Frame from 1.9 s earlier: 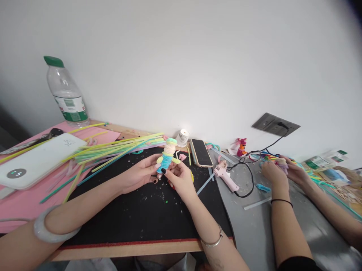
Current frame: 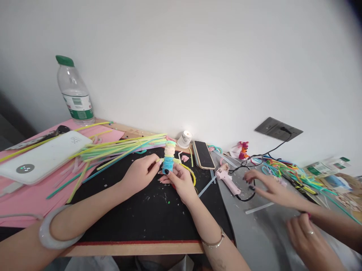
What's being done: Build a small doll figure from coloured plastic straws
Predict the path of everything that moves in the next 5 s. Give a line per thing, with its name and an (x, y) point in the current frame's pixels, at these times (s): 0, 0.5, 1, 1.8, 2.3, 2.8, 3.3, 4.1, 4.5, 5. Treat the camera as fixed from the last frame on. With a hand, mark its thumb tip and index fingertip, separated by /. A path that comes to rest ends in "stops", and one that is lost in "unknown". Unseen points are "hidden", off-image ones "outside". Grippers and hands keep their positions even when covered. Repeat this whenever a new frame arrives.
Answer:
right hand: (167, 170)/(164, 165) (166, 170)/(163, 166) (166, 171)/(163, 168) (168, 170)/(167, 172) (166, 170)/(166, 171) (166, 171)/(165, 174) stops

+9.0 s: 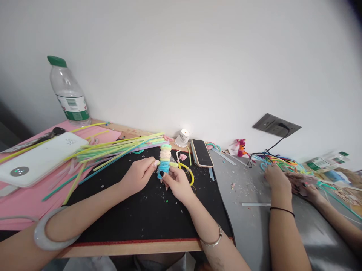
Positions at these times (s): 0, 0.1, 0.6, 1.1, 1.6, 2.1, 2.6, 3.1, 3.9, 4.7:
small blue, cream and green straw doll: (165, 160) (165, 160) (166, 158) (171, 156) (173, 154) (170, 155) (168, 155) (167, 156) (163, 154) (158, 147)
left hand: (156, 162)/(151, 172) (156, 161)/(151, 172) (158, 162)/(151, 171) (161, 165)/(158, 168) (162, 165)/(161, 164) (167, 167)/(172, 167) (166, 168)/(168, 176) (166, 166)/(172, 168) (165, 165)/(172, 162) (158, 156)/(163, 153)
right hand: (160, 173)/(163, 178) (161, 173)/(162, 178) (163, 170)/(163, 174) (167, 166)/(167, 169) (169, 165)/(168, 168) (168, 168)/(167, 164) (166, 168)/(167, 167) (165, 169)/(172, 162) (164, 171)/(173, 165) (184, 159)/(184, 160)

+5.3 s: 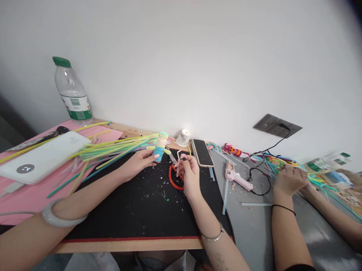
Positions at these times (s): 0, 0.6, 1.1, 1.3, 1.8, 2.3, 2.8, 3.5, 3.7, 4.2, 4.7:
small blue, cream and green straw doll: (160, 147) (163, 151) (165, 153) (166, 155) (165, 155) (168, 159) (168, 159) (167, 157) (168, 159) (168, 159) (164, 149)
left hand: (160, 155)/(163, 154) (162, 159)/(166, 158) (163, 162)/(168, 161) (164, 164)/(169, 161) (164, 164)/(170, 164) (164, 168)/(165, 165) (163, 167)/(163, 168) (162, 166)/(160, 168) (163, 168)/(161, 170) (162, 168)/(161, 169) (164, 159)/(164, 155)
right hand: (184, 158)/(184, 159) (179, 159)/(177, 160) (176, 161)/(174, 164) (174, 162)/(173, 167) (175, 162)/(172, 170) (167, 168)/(172, 176) (171, 166)/(170, 177) (171, 166)/(169, 176) (170, 166)/(170, 177) (170, 166)/(169, 178) (177, 162)/(180, 168)

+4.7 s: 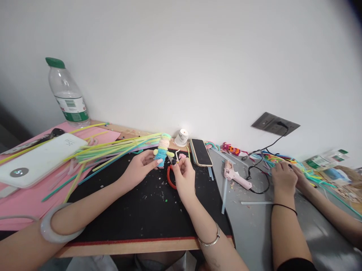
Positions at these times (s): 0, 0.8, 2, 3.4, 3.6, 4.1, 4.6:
pink hot glue gun: (233, 175) (233, 175) (233, 175) (233, 175) (230, 172) (231, 169) (217, 158)
left hand: (162, 160)/(162, 156) (164, 163)/(163, 149) (168, 167)/(168, 151) (162, 160)/(163, 162) stops
right hand: (175, 163)/(179, 169) (165, 167)/(165, 163) (166, 165)/(167, 162) (203, 159)/(200, 155) (234, 174)/(232, 164) (233, 176)/(236, 171) (211, 165)/(207, 165)

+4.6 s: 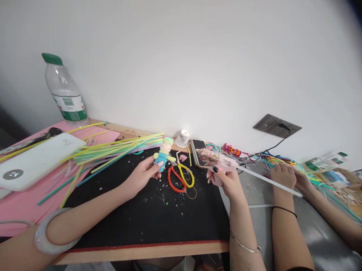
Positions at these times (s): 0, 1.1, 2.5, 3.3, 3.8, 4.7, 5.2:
pink hot glue gun: (221, 162) (196, 170) hidden (193, 172) (192, 172) stops
right hand: (214, 168)/(209, 167) (190, 176)/(187, 172) unknown

